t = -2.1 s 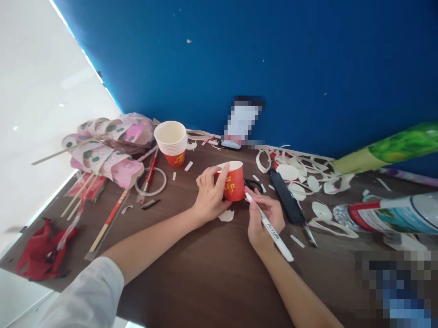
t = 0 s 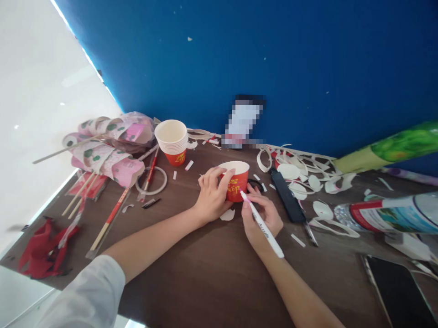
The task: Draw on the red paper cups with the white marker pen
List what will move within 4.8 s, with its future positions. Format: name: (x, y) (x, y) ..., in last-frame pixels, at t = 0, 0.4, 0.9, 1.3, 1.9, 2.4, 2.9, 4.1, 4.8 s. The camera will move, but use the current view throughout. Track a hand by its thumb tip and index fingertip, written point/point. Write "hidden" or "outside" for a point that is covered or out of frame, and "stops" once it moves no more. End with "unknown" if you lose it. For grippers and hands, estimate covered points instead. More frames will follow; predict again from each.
white marker pen: (262, 224) (263, 222) (264, 222) (266, 221) (266, 220) (274, 226) (264, 229) stops
left hand: (230, 193)/(233, 171) (230, 193)/(234, 171) (230, 194)/(234, 171) (228, 194)/(234, 172) (228, 193)/(235, 172) (227, 193)/(229, 163) stops
right hand: (243, 201)/(245, 198) (246, 199)/(248, 195) (247, 197)/(249, 194) (249, 196)/(252, 193) (252, 195)/(254, 192) (266, 203)/(254, 194) (241, 206)/(243, 204) stops

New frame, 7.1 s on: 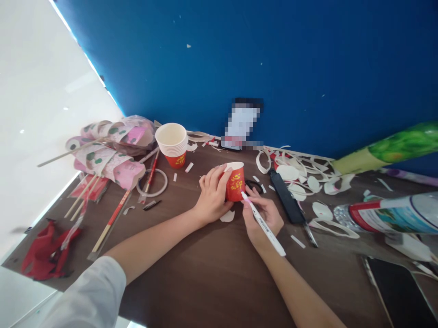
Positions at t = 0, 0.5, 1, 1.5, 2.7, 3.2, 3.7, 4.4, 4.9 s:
white marker pen: (263, 224) (264, 224) (261, 224) (259, 222) (261, 226) (262, 226) (266, 228) (267, 229) (271, 231)
right hand: (241, 201)/(246, 198) (243, 201)/(246, 198) (241, 203)/(245, 198) (241, 202)/(243, 196) (239, 204)/(241, 200) (241, 204)/(243, 200) (243, 204)/(242, 203) (243, 205)/(241, 204) (253, 205)/(246, 203)

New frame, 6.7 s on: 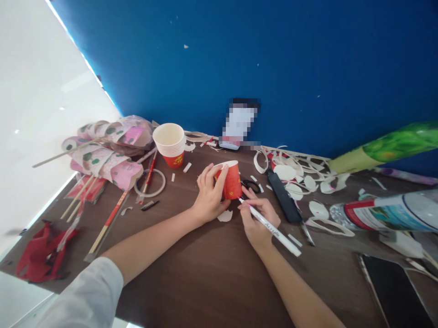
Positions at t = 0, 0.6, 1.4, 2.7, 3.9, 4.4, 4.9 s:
white marker pen: (270, 227) (266, 227) (265, 227) (268, 228) (256, 231) (258, 232) (260, 233)
right hand: (242, 202)/(243, 203) (241, 202)/(242, 203) (239, 201)/(239, 203) (240, 204)/(240, 207) (234, 205)/(234, 207) (235, 205)/(234, 208) (236, 204)/(239, 205)

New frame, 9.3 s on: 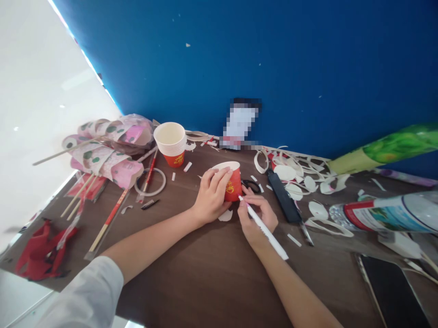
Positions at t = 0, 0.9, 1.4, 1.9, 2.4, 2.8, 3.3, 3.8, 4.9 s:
white marker pen: (263, 228) (265, 226) (268, 228) (268, 228) (267, 227) (272, 225) (268, 224) (276, 233) (264, 227)
left hand: (229, 195)/(231, 171) (224, 193)/(233, 171) (225, 192)/(230, 170) (223, 193)/(234, 173) (223, 193)/(233, 173) (223, 193)/(234, 174) (223, 192)/(235, 174) (223, 193)/(236, 172) (226, 192)/(240, 176)
right hand: (240, 201)/(242, 201) (244, 198)/(245, 199) (246, 199)/(247, 200) (248, 199)/(249, 200) (246, 199)/(247, 200) (253, 197)/(252, 198) (249, 196)/(249, 198) (264, 206)/(256, 200) (243, 201)/(246, 201)

